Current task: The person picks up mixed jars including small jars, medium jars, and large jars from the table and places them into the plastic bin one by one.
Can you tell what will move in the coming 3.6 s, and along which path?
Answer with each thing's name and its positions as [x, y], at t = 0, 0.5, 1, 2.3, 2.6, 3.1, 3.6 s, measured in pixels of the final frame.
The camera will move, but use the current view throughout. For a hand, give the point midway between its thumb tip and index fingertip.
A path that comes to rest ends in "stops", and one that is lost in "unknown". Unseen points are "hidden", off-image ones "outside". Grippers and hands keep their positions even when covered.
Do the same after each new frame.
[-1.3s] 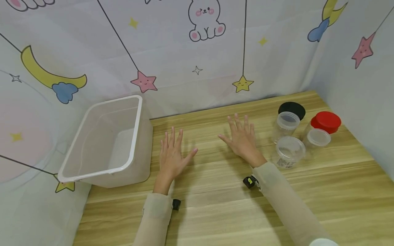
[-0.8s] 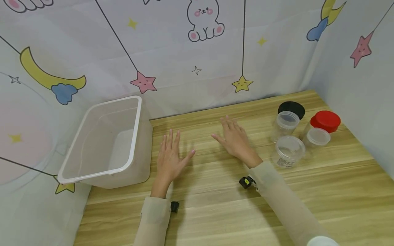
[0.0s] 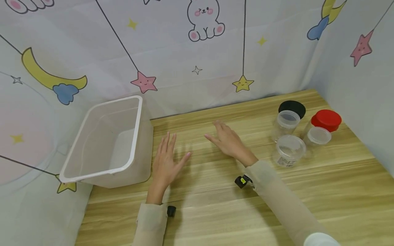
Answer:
left hand: [180, 144] [177, 147] [172, 150] [138, 172] [130, 175] [105, 183] [67, 194]
right hand: [206, 128] [203, 127] [198, 129] [176, 136] [169, 136] [158, 139] [151, 140]

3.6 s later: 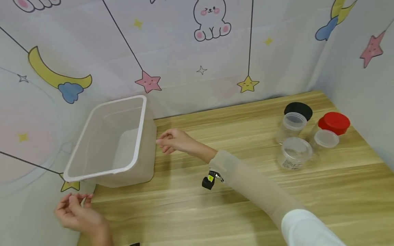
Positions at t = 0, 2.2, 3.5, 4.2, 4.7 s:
right hand: [155, 141] [137, 144] stops

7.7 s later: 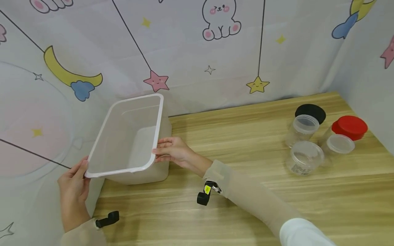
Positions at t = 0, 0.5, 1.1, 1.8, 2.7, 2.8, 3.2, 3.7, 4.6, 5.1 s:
translucent white plastic bin: [131, 139] [133, 139] [134, 140] [135, 140] [137, 140] [137, 140] [138, 141] [139, 141] stops
left hand: [88, 157] [89, 157] [90, 157] [91, 156] [93, 157] [93, 158] [94, 158] [95, 158] [98, 159] [99, 159]
right hand: [152, 147] [154, 147] [156, 148] [158, 148] [160, 149] [160, 149] [161, 149] [162, 149] [165, 150] [166, 150]

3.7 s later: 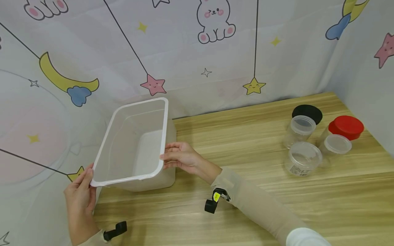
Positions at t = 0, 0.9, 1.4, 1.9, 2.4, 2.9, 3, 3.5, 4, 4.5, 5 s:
translucent white plastic bin: [137, 145] [138, 145] [139, 145] [140, 146] [141, 146] [143, 146] [143, 147] [145, 147] [147, 147] stops
left hand: [92, 164] [95, 164] [96, 165] [97, 165] [98, 165] [99, 166] [100, 166] [101, 166] [103, 166] stops
right hand: [160, 153] [162, 154] [163, 154] [164, 155] [165, 155] [168, 155] [168, 155] [169, 155] [172, 156] stops

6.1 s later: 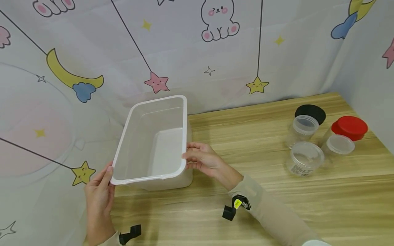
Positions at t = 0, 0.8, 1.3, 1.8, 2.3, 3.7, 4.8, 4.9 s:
translucent white plastic bin: [155, 143] [158, 143] [159, 143] [161, 143] [163, 142] [168, 142] [171, 142] [171, 142]
right hand: [180, 152] [184, 152] [186, 152] [189, 151] [191, 151] [197, 151] [200, 151] [200, 151]

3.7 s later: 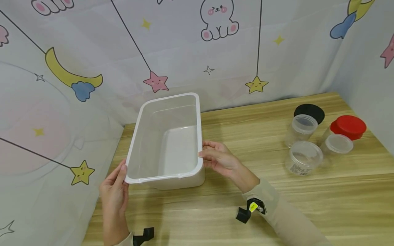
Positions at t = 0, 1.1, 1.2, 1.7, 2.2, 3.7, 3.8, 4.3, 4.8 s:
translucent white plastic bin: [167, 141] [171, 141] [171, 141] [172, 141] [174, 141] [179, 141] [179, 141] [181, 141] [183, 141]
left hand: [124, 161] [127, 161] [127, 161] [129, 161] [130, 161] [135, 161] [136, 161] stops
right hand: [196, 150] [199, 151] [200, 151] [201, 151] [203, 151] [208, 151] [209, 151] [210, 152] [212, 152]

